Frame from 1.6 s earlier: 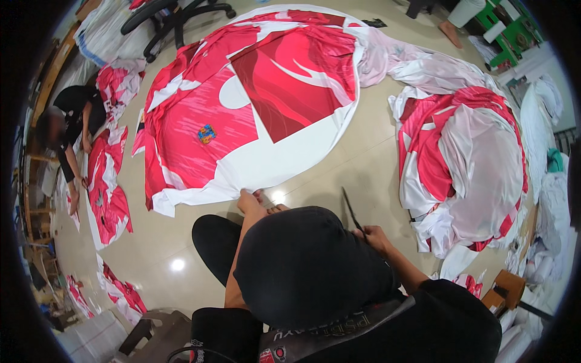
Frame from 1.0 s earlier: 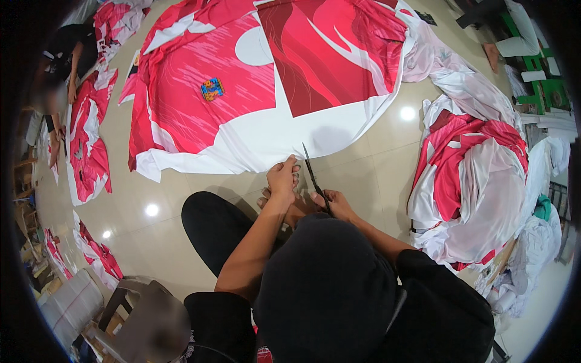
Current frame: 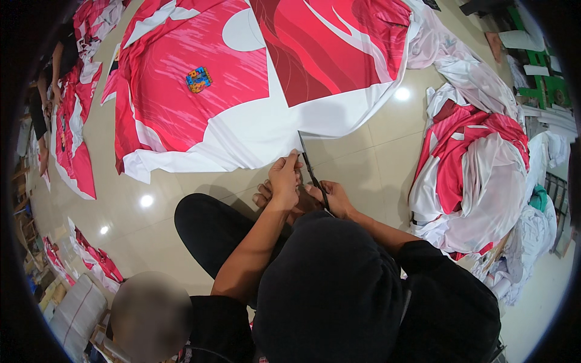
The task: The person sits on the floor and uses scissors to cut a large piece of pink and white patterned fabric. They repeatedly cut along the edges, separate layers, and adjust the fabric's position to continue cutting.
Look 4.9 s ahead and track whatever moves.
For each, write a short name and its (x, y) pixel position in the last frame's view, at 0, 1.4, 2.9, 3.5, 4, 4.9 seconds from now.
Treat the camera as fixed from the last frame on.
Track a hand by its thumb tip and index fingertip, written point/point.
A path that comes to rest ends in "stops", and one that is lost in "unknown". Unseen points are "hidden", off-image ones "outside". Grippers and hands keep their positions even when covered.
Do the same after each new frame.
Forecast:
black scissors: (310, 170) (306, 153) (300, 136) (295, 118) (294, 119) (289, 100)
right hand: (308, 187)/(317, 197) (302, 169)/(310, 180) (296, 149)/(302, 160) (289, 128)/(300, 141) (288, 131)/(299, 141) (280, 111)/(294, 121)

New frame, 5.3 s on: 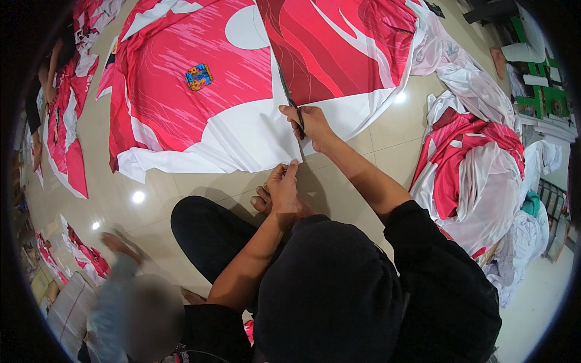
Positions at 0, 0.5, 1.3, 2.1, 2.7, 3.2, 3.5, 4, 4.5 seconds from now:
black scissors: (290, 101) (288, 93) (283, 75) (278, 57) (273, 45) (271, 36) (270, 33) (269, 27) (275, 29)
right hand: (281, 108)/(294, 120) (278, 101)/(291, 112) (275, 83)/(287, 95) (268, 65)/(280, 75) (264, 55)/(274, 63) (259, 43)/(268, 51) (259, 40)/(270, 49) (257, 33)/(266, 39) (255, 25)/(265, 33)

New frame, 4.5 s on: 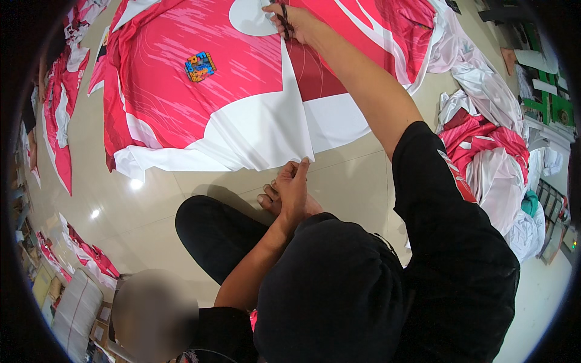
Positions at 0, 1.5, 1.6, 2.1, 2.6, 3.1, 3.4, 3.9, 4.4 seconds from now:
black scissors: (284, 15) (390, 50) (403, 63) (417, 167) (388, 28) (406, 18) (406, 20) (407, 52) (407, 63)
large pink and white patterned fabric: (268, 73) (265, 53) (255, 54) (276, 64) (276, 71) (273, 76) (273, 77) (270, 84) (270, 86)
left hand: (305, 159)/(305, 172) (177, 125)/(160, 109) (178, 145)/(159, 129) (206, 244)/(194, 232) (173, 112)/(164, 96) (163, 93)/(146, 77) (182, 89)/(163, 72) (217, 131)/(203, 104) (211, 128)/(194, 102)
right hand: (262, 9)/(273, 18) (379, 62)/(400, 58) (392, 77)/(411, 74) (408, 174)/(422, 167) (381, 44)/(396, 38) (393, 26)/(413, 25) (392, 32)/(414, 31) (396, 62)/(416, 61) (393, 73)/(413, 72)

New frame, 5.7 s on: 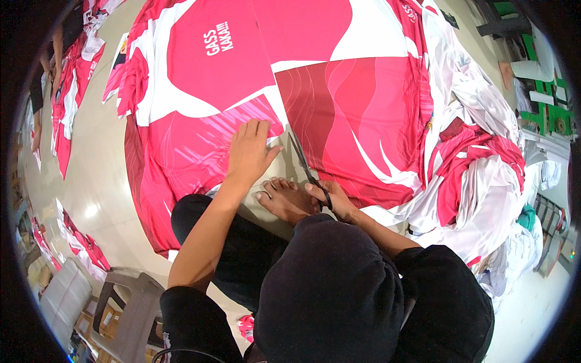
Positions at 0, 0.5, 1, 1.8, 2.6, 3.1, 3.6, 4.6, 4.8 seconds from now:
black scissors: (308, 172) (300, 155) (297, 147) (291, 126) (289, 117) (286, 109) (286, 109) (281, 88) (281, 89)
left hand: (273, 142)/(268, 129) (277, 144)/(275, 138) (277, 145)/(276, 139) (276, 145)/(275, 139) (275, 145)/(274, 139) stops
right hand: (307, 185)/(312, 196) (294, 162)/(301, 175) (289, 156)/(297, 169) (286, 134)/(294, 149) (282, 125)/(293, 140) (276, 115)/(289, 129) (277, 116)/(289, 130) (271, 97)/(285, 110) (271, 98)/(285, 111)

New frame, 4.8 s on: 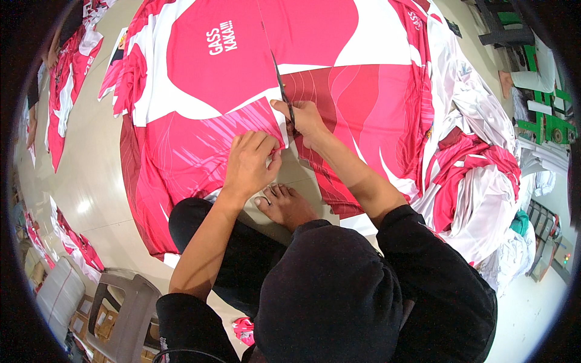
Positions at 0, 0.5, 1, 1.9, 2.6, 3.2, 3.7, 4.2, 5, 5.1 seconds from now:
black scissors: (283, 93) (284, 95) (279, 74) (279, 73) (274, 56) (271, 47) (270, 47) (268, 29) stops
right hand: (273, 102)/(287, 115) (274, 103)/(286, 115) (270, 83)/(281, 97) (269, 82)/(281, 95) (263, 65)/(279, 76) (260, 57)/(275, 69) (258, 54)/(271, 62) (257, 38)/(270, 48) (254, 37)/(265, 43) (254, 34)/(264, 40)

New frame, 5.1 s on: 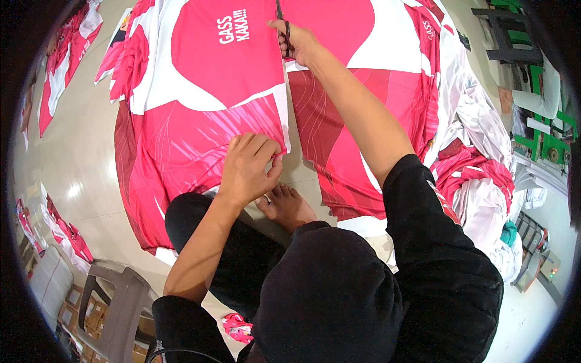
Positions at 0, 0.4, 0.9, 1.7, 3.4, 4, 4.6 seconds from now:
black scissors: (281, 18) (282, 16) (281, 16) (284, 16) (420, 82) (426, 165) (398, 31)
large pink and white patterned fabric: (275, 86) (276, 86) (275, 86) (275, 87) (273, 90) (293, 81) (290, 75)
left hand: (275, 158)/(274, 153) (275, 159)/(274, 152) (274, 159)/(275, 153) (273, 161)/(274, 153) (174, 157)/(146, 137) (177, 238)/(161, 230) (197, 58)/(184, 34)
right hand: (267, 25)/(277, 33) (267, 21)/(276, 27) (265, 19)/(273, 25) (266, 11)/(271, 20) (407, 91)/(423, 90) (412, 169)/(426, 167) (384, 33)/(404, 32)

